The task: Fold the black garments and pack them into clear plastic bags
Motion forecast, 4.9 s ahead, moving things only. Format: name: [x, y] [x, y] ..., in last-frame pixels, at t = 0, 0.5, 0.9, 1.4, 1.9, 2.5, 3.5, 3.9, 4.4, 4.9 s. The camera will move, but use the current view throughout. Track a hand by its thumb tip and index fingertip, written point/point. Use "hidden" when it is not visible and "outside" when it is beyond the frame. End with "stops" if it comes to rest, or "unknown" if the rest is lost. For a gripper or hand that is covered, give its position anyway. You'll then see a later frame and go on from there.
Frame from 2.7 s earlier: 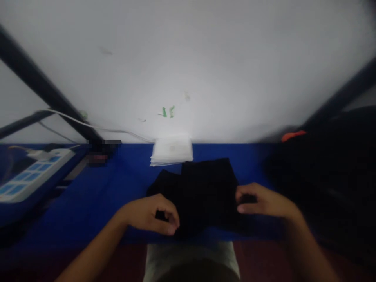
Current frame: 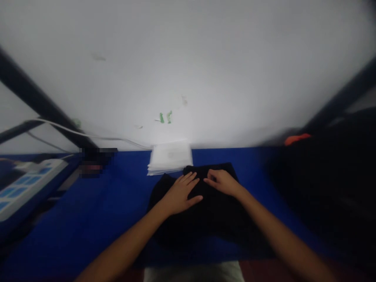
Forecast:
black garment: [204, 204] [205, 204] [205, 203] [205, 203] [204, 203] [204, 205] [209, 189] [209, 189] [208, 192] [197, 194]
left hand: [202, 199]/[201, 180] [202, 199]/[201, 180] [201, 199]/[201, 180] [201, 199]/[201, 180] [186, 226]/[182, 216] [157, 235]/[164, 234] [194, 170]/[191, 162] [190, 172]/[191, 170] [185, 204]/[186, 205] [151, 202]/[145, 201]
right hand: [205, 180]/[209, 182] [205, 180]/[210, 182] [205, 181]/[209, 182] [205, 181]/[209, 182] [226, 206]/[222, 196] [255, 234]/[253, 234] [227, 168]/[224, 161] [232, 168]/[226, 167] [247, 204]/[243, 203] [237, 201]/[237, 205]

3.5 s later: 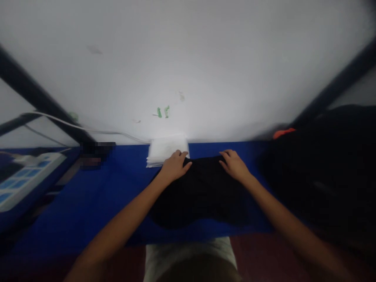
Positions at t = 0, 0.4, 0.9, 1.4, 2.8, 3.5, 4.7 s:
black garment: [204, 179] [204, 178] [203, 181] [193, 183] [216, 178] [200, 173] [196, 170]
frosted plastic bag with logo: [168, 150] [168, 150] [168, 150] [168, 150] [168, 150] [171, 148] [182, 151]
left hand: [191, 162]/[188, 155] [187, 164]/[188, 162] [182, 191]/[184, 192] [151, 190]/[145, 190] [213, 186]/[208, 183] [170, 156]/[172, 155] [177, 173]/[181, 168]
right hand: [221, 160]/[218, 154] [225, 160]/[220, 159] [237, 190]/[233, 190] [228, 188]/[229, 191] [227, 177]/[227, 161] [208, 180]/[202, 170] [204, 177]/[200, 163]

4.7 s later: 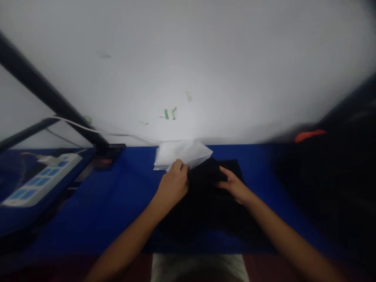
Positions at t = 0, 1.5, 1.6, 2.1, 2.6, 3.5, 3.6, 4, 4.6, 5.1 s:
black garment: [204, 176] [212, 178] [213, 178] [212, 180] [210, 178] [211, 178] [210, 178] [209, 180] [211, 180] [211, 176]
frosted plastic bag with logo: [189, 155] [192, 169] [194, 168] [195, 172] [199, 173] stops
left hand: [184, 178]/[188, 173] [205, 209]/[199, 198] [206, 208]/[199, 199] [213, 207]/[205, 198] [215, 210]/[210, 202] [203, 203]/[205, 201] [200, 201]/[204, 199] [203, 193]/[203, 194] [201, 196]/[197, 200] [200, 191]/[202, 195]
right hand: [213, 185]/[209, 168] [214, 187]/[209, 161] [214, 183]/[211, 160] [212, 179]/[213, 158] [204, 182]/[213, 158] [209, 180]/[207, 175] [210, 182]/[210, 178] [206, 185]/[207, 185] [210, 218]/[211, 224] [212, 198]/[207, 196]

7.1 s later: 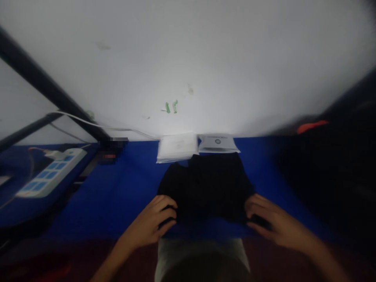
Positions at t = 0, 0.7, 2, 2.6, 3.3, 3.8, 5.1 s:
black garment: [209, 190] [210, 182] [204, 180] [218, 171] [229, 174] [209, 166] [206, 163]
frosted plastic bag with logo: [178, 146] [178, 146] [178, 146] [178, 146] [178, 146] [178, 146] [188, 148]
left hand: [173, 221]/[176, 221] [173, 180]/[172, 177] [164, 188]/[157, 184] [223, 194]/[224, 190] [224, 187]/[219, 167] [201, 158]/[194, 144] [187, 168]/[189, 160]
right hand: [250, 225]/[249, 221] [249, 179]/[245, 173] [241, 195]/[246, 199] [206, 176]/[213, 183] [251, 178]/[248, 161] [215, 181]/[206, 168] [215, 175]/[210, 158]

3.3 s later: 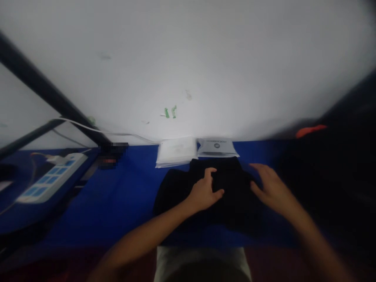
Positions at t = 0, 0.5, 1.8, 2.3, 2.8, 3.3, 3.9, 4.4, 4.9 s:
black garment: [228, 179] [208, 171] [205, 169] [207, 174] [212, 173] [213, 174] [217, 175] [214, 175] [212, 174]
frosted plastic bag with logo: [177, 150] [177, 150] [187, 153] [181, 166] [191, 164] [192, 164] [197, 161] [199, 171] [197, 170]
left hand: [223, 192]/[218, 172] [200, 163]/[192, 149] [186, 173]/[188, 165] [200, 173]/[196, 178] [200, 188]/[196, 188] [203, 188]/[199, 188] [201, 195]/[202, 191] [211, 201]/[210, 199] [209, 200]/[209, 195]
right hand: [251, 183]/[248, 166] [213, 186]/[205, 173] [214, 180]/[209, 163] [210, 183]/[204, 169] [212, 170]/[211, 165] [211, 175]/[211, 171] [218, 164]/[217, 164] [208, 178]/[214, 158] [214, 174]/[212, 171]

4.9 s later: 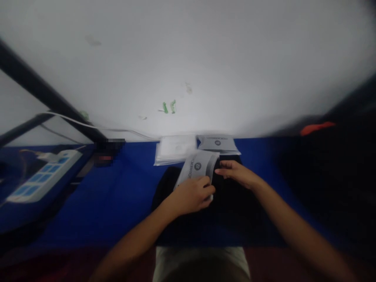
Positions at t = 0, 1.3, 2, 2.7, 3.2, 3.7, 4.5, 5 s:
frosted plastic bag with logo: [197, 169] [197, 171] [196, 170] [201, 179] [213, 143] [216, 142] stops
black garment: [219, 208] [219, 208] [219, 208] [219, 208] [219, 208] [219, 208] [209, 198] [209, 185]
left hand: [210, 200]/[210, 194] [211, 195]/[211, 197] [200, 188]/[206, 188] [207, 208]/[214, 209] [212, 192]/[209, 190] [189, 225]/[185, 221] [164, 214]/[167, 213] [177, 177]/[182, 171]
right hand: [215, 173]/[212, 169] [207, 183]/[209, 191] [217, 178]/[215, 178] [216, 178]/[206, 171] [218, 150]/[208, 141] [218, 165]/[217, 155] [260, 219]/[255, 217] [235, 170]/[236, 164]

